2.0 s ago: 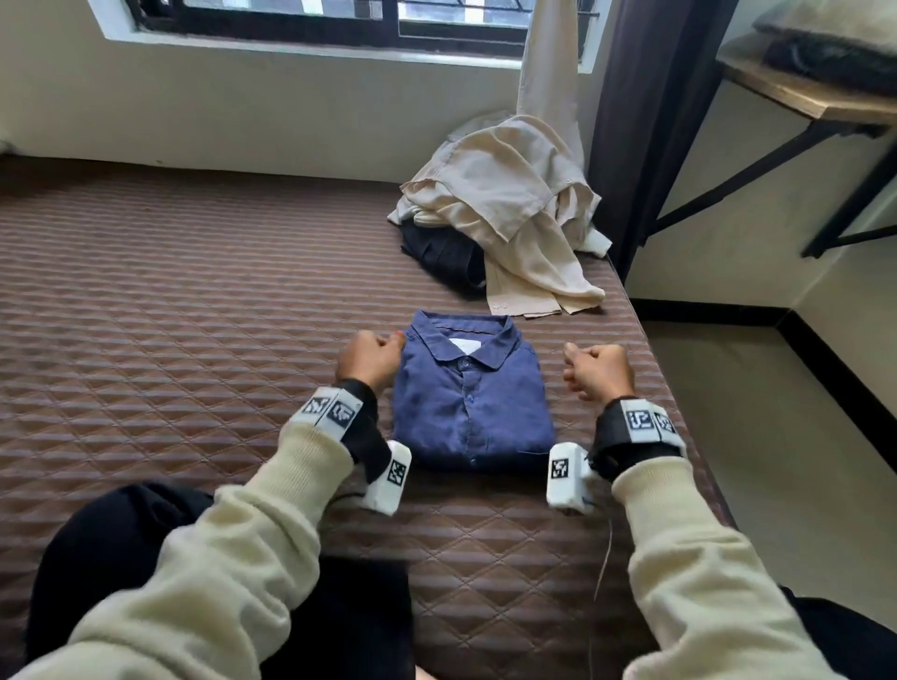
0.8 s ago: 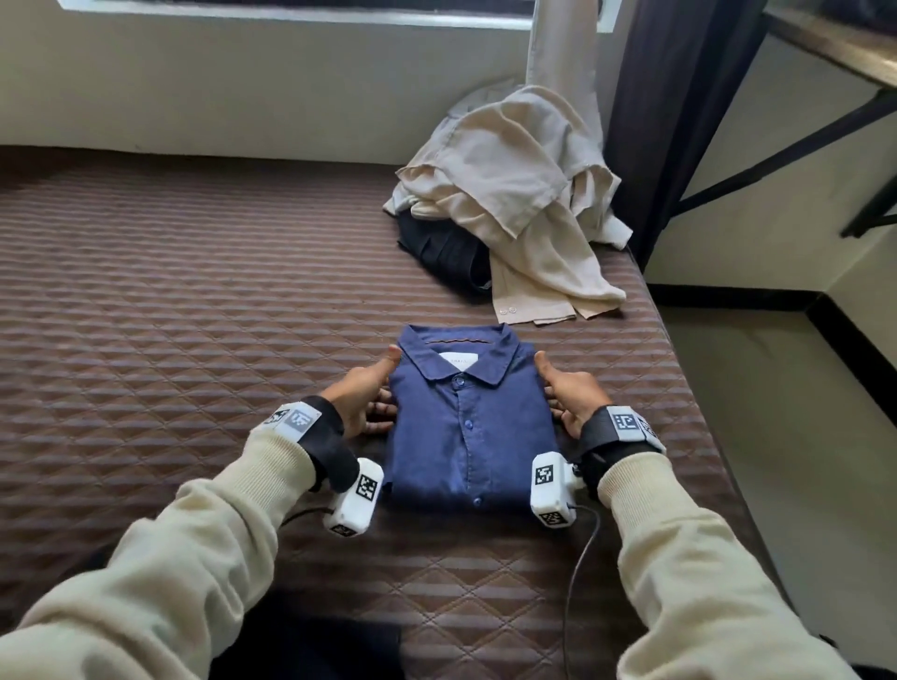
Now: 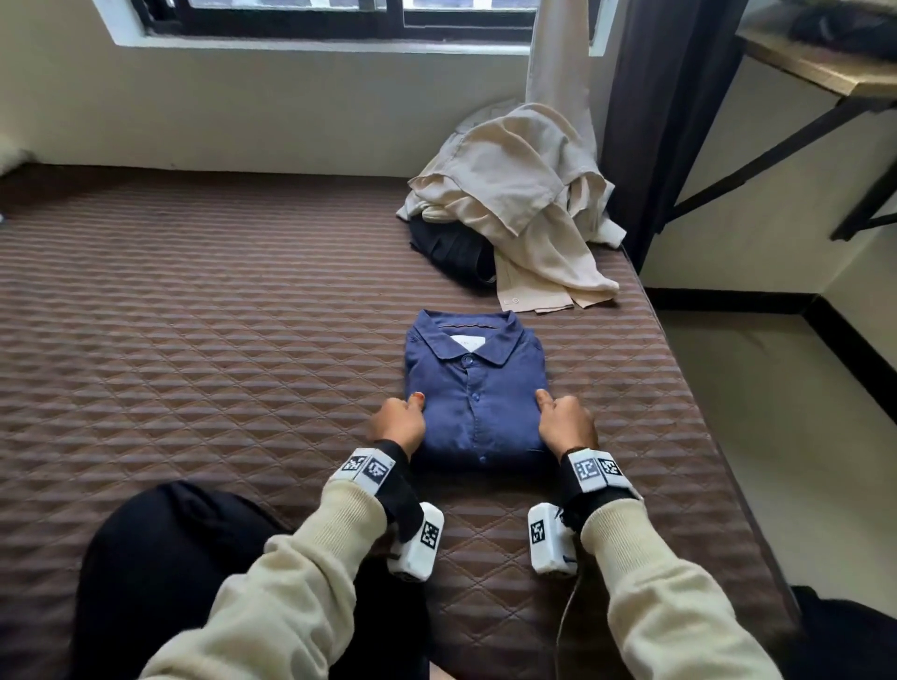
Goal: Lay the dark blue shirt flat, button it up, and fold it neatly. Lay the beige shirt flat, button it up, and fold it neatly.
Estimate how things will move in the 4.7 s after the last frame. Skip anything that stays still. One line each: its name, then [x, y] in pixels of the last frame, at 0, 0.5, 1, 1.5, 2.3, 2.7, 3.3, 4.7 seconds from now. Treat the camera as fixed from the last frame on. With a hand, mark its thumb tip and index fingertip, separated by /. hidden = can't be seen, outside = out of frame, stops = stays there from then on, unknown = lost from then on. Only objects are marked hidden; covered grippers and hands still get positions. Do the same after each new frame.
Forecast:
dark blue shirt: [476, 394] [474, 395] [476, 394] [516, 417] [479, 331] [366, 241] [335, 192] [332, 194]
left hand: [419, 392]/[411, 421] [411, 416]/[410, 443] [438, 390]/[403, 415] [509, 454]/[512, 474] [424, 315]/[419, 317] [320, 234]/[332, 243] [304, 198]/[304, 204] [461, 214]/[468, 212]
right hand: [541, 390]/[549, 416] [545, 406]/[550, 446] [544, 411]/[564, 449] [537, 429]/[545, 424] [515, 351]/[519, 325] [394, 247]/[399, 224] [360, 198]/[369, 199] [509, 225]/[523, 203]

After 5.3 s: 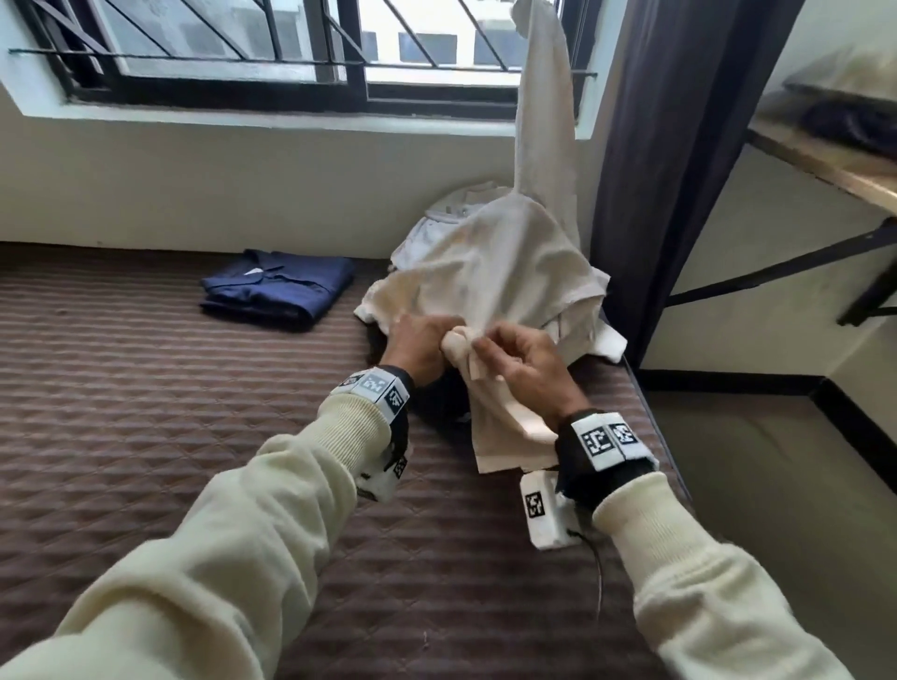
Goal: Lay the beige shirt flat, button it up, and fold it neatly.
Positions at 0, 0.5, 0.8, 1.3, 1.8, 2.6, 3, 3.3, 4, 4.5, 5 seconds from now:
beige shirt: [505, 294] [522, 487] [486, 655] [491, 616] [433, 591] [428, 621] [409, 607] [445, 595] [457, 610] [449, 602] [450, 576]
left hand: [455, 355]/[469, 343] [491, 645]/[507, 626] [360, 558]/[382, 570] [466, 598]/[432, 553] [181, 580]/[144, 575] [295, 637]/[298, 609] [168, 542]/[147, 591] [252, 550]/[268, 540] [284, 595]/[263, 566] [254, 523]/[251, 528] [248, 480]/[231, 466]
right hand: [474, 339]/[472, 351] [530, 436]/[515, 414] outside [570, 612]/[570, 617] [496, 651]/[502, 575] [479, 619]/[482, 552] [437, 577]/[441, 585] [538, 556]/[543, 572] [573, 580]/[539, 585] [559, 549]/[575, 518] [632, 448]/[594, 424]

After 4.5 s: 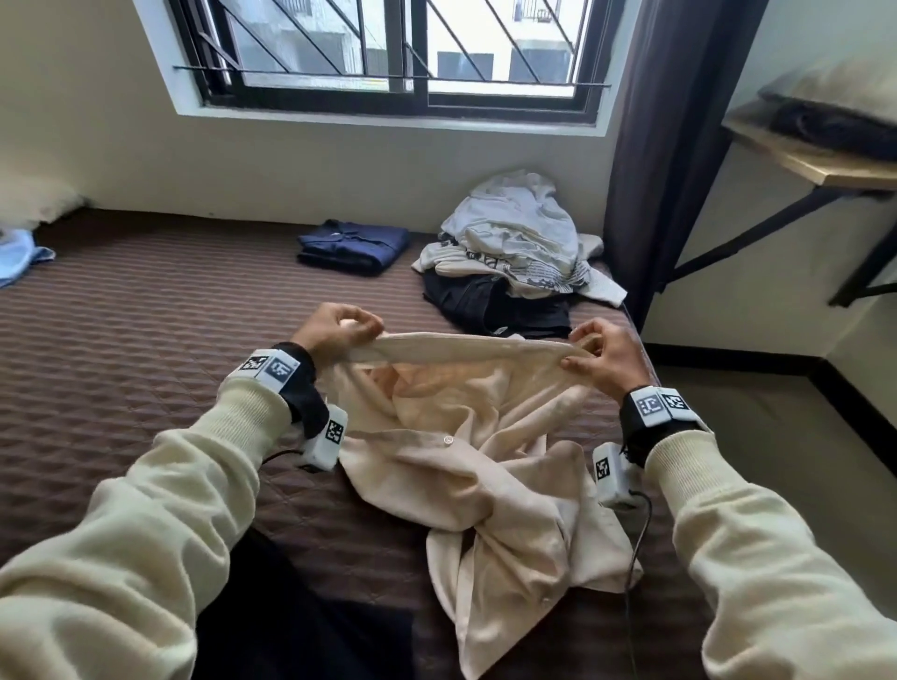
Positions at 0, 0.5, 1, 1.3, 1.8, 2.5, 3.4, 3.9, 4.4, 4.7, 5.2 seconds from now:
beige shirt: [479, 470] [484, 445] [494, 431] [503, 420] [522, 420] [490, 451] [482, 487] [477, 460] [489, 450] [496, 430] [507, 484]
left hand: [384, 327]/[383, 328] [404, 269]/[389, 272] [510, 253]/[513, 258] [472, 312]/[482, 278] [499, 320]/[487, 313] [415, 336]/[407, 333] [369, 402]/[367, 399] [353, 333]/[355, 340] [345, 330]/[342, 303] [375, 330]/[385, 293] [392, 386]/[397, 371]
right hand: [559, 365]/[570, 344] [593, 259]/[577, 256] [502, 281]/[515, 244] [541, 230]/[541, 199] [620, 212]/[619, 173] [555, 336]/[562, 337] [510, 380]/[513, 373] [559, 322]/[562, 332] [564, 350]/[587, 335] [586, 281]/[604, 292] [567, 413]/[573, 393]

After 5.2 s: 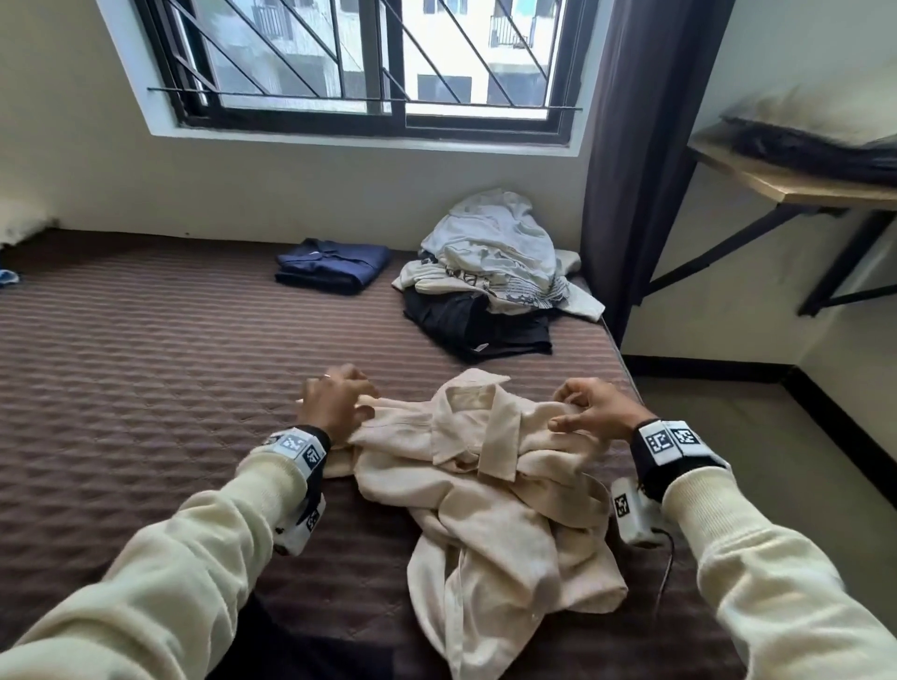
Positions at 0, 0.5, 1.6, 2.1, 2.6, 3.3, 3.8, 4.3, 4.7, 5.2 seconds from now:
beige shirt: [491, 505] [489, 508] [482, 319] [492, 272] [453, 392] [450, 484] [458, 477] [459, 480] [459, 480] [449, 400]
left hand: [371, 408]/[376, 392] [374, 447]/[377, 423] [291, 98]/[280, 102] [307, 208]/[303, 215] [294, 152]/[278, 161] [359, 313]/[360, 309] [425, 401]/[420, 384] [432, 383]/[418, 368] [403, 370]/[401, 372] [430, 265]/[432, 261]
right hand: [548, 430]/[553, 410] [552, 414]/[564, 416] [626, 136]/[630, 149] [600, 240]/[620, 261] [634, 196]/[663, 198] [557, 347]/[559, 340] [534, 375]/[539, 371] [542, 374]/[543, 373] [556, 368]/[556, 371] [499, 270]/[489, 263]

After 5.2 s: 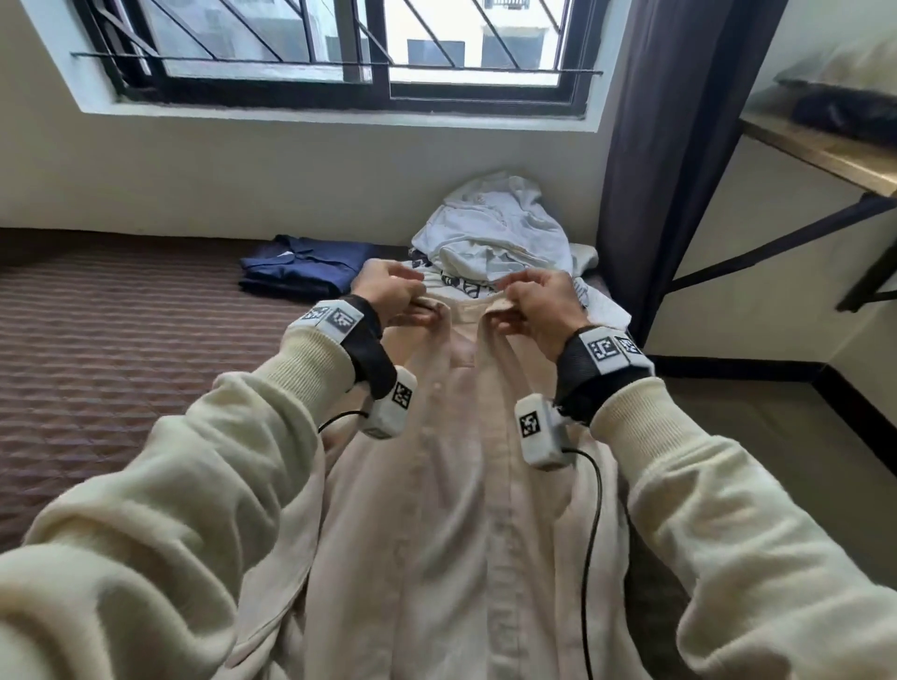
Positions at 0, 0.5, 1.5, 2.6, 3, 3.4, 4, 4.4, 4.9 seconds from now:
beige shirt: [448, 498] [441, 511] [446, 584] [439, 546] [439, 556] [436, 551] [445, 581] [456, 583] [442, 585]
left hand: [420, 287]/[422, 281] [398, 385]/[398, 380] [257, 518]/[216, 533] [289, 506]/[277, 515] [273, 515]/[279, 538] [274, 536]/[272, 523] [144, 576]/[137, 555] [302, 528]/[281, 536] [245, 604]/[210, 595]
right hand: [512, 294]/[498, 286] [509, 396]/[502, 368] [626, 527]/[646, 563] [578, 512]/[598, 538] [587, 525]/[605, 554] [570, 524]/[603, 534] [695, 584]/[716, 621] [674, 575]/[670, 579] [493, 619]/[509, 621]

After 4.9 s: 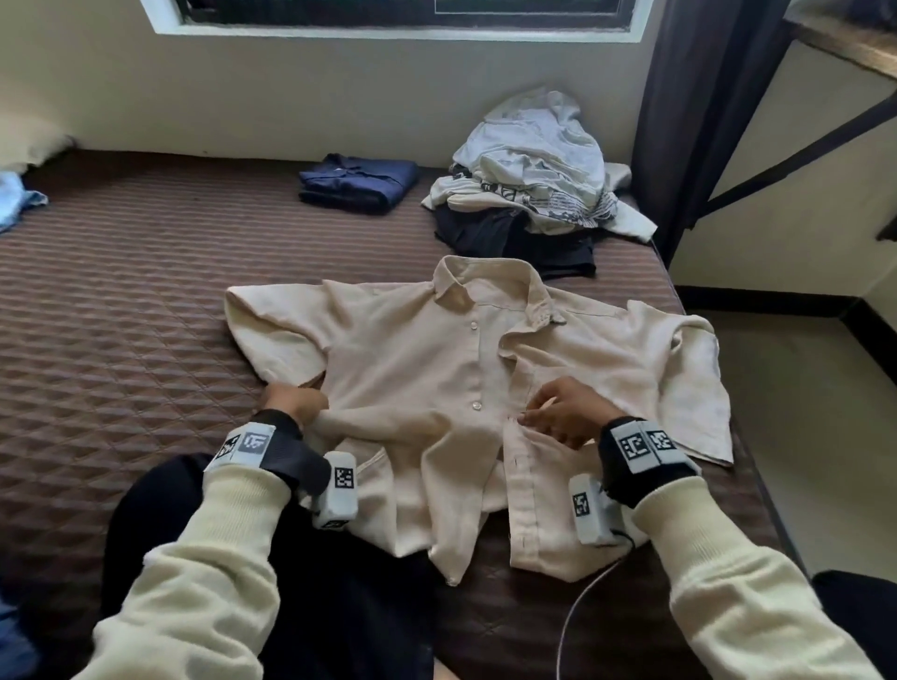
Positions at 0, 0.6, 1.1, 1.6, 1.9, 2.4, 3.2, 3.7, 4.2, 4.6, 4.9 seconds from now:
beige shirt: [479, 407] [479, 410] [483, 381] [478, 390] [482, 403] [487, 413] [486, 438] [480, 428] stops
left hand: [333, 406]/[305, 406] [437, 282]/[445, 270] [476, 271]/[477, 266] [425, 289]/[428, 283] [348, 377]/[306, 375] [317, 392]/[319, 374] [444, 323]/[465, 303] [461, 322]/[459, 323] [475, 319]/[472, 316] stops
right hand: [519, 419]/[531, 423] [552, 328]/[537, 299] [499, 253]/[505, 255] [573, 301]/[589, 295] [607, 400]/[642, 414] [681, 448]/[679, 444] [523, 350]/[521, 325] [482, 312]/[484, 316] [473, 313]/[472, 312] [471, 322]/[469, 315] [469, 328]/[468, 316]

